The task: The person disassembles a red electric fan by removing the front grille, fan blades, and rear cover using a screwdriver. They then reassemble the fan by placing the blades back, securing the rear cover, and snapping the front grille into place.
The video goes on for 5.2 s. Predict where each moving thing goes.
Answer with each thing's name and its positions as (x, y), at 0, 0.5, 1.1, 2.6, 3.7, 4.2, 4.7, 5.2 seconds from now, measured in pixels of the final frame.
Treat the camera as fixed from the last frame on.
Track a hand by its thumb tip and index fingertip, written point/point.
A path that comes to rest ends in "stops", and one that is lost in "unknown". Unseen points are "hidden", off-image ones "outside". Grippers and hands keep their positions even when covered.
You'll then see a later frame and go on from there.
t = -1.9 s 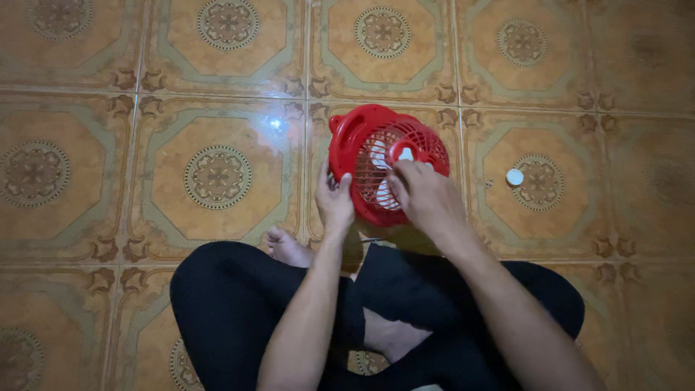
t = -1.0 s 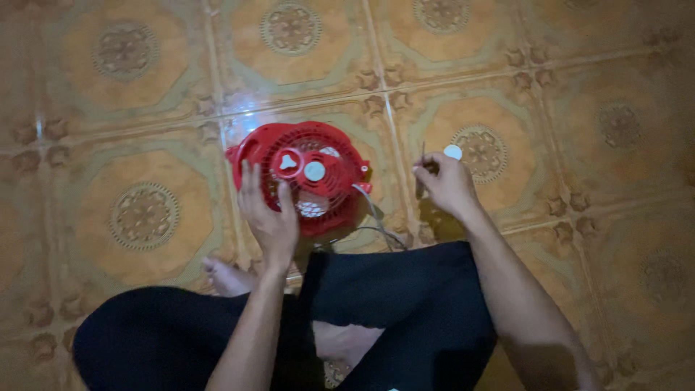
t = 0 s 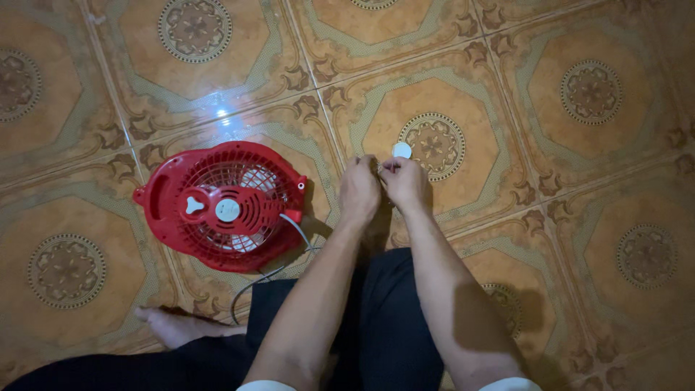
red electric fan: (223, 206) (223, 206) (223, 206) (223, 206) (270, 215) (275, 209) (281, 202) (248, 234)
small screwdriver: (392, 167) (390, 168) (392, 169) hidden (162, 187) (164, 181) (181, 171) (304, 169)
left hand: (375, 170)/(375, 164) (374, 168)/(372, 164) (368, 174)/(363, 166) (362, 157)/(362, 158) (197, 200)/(199, 191) (194, 196)/(204, 191) (192, 195)/(201, 192) (176, 214)/(164, 205)
right hand: (381, 169)/(387, 167) (380, 171)/(384, 169) (381, 171)/(385, 170) (371, 155)/(368, 153) (166, 202)/(164, 193) (170, 199)/(171, 189) (182, 190)/(189, 184) (296, 156)/(291, 140)

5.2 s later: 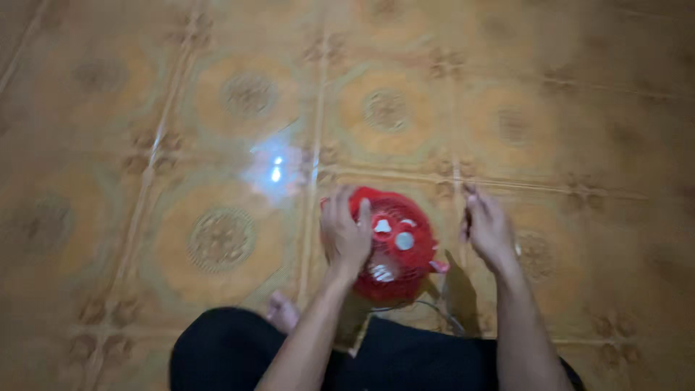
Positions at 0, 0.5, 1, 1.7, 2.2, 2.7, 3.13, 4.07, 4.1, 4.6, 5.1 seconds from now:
red electric fan: (382, 243) (382, 229) (382, 229) (398, 219) (387, 219) (392, 211) (401, 221) stops
small screwdriver: (467, 212) hidden hidden hidden (426, 198) (360, 207) (360, 201) (362, 190) stops
left hand: (366, 203)/(354, 192) (483, 238)/(480, 215) (502, 252)/(496, 229) (453, 250)/(446, 230) (346, 222)/(340, 216) (349, 213)/(351, 211) (335, 191)/(330, 184) stops
right hand: (471, 200)/(462, 187) (463, 257)/(465, 250) (474, 244)/(459, 247) (473, 232)/(473, 228) (431, 209)/(430, 197) (362, 215)/(364, 205) (356, 192)/(356, 182) (360, 196)/(358, 183) stops

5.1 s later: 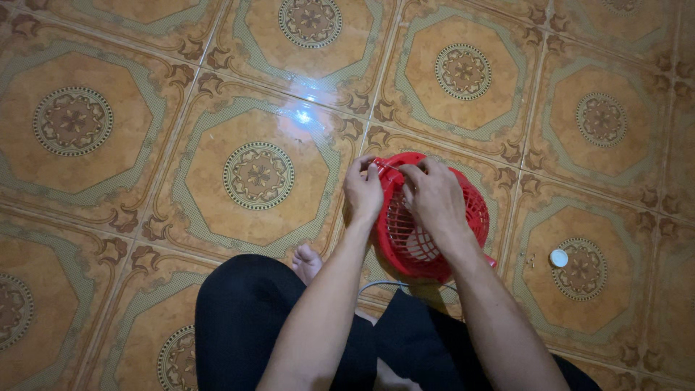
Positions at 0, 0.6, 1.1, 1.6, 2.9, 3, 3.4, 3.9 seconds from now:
small screwdriver: (402, 174) (402, 174) (402, 176) (394, 174) (325, 182) stops
left hand: (373, 164)/(372, 156) (373, 164)/(372, 158) (378, 167)/(381, 162) (350, 139)/(336, 127) (289, 228)/(268, 179) (319, 249)/(302, 198) (411, 288)/(409, 248) (464, 306)/(457, 290)
right hand: (405, 184)/(402, 167) (403, 185)/(400, 168) (404, 186)/(403, 169) (389, 175)/(395, 162) (306, 225)/(328, 178) (324, 242)/(348, 193) (407, 283)/(440, 248) (449, 302)/(489, 279)

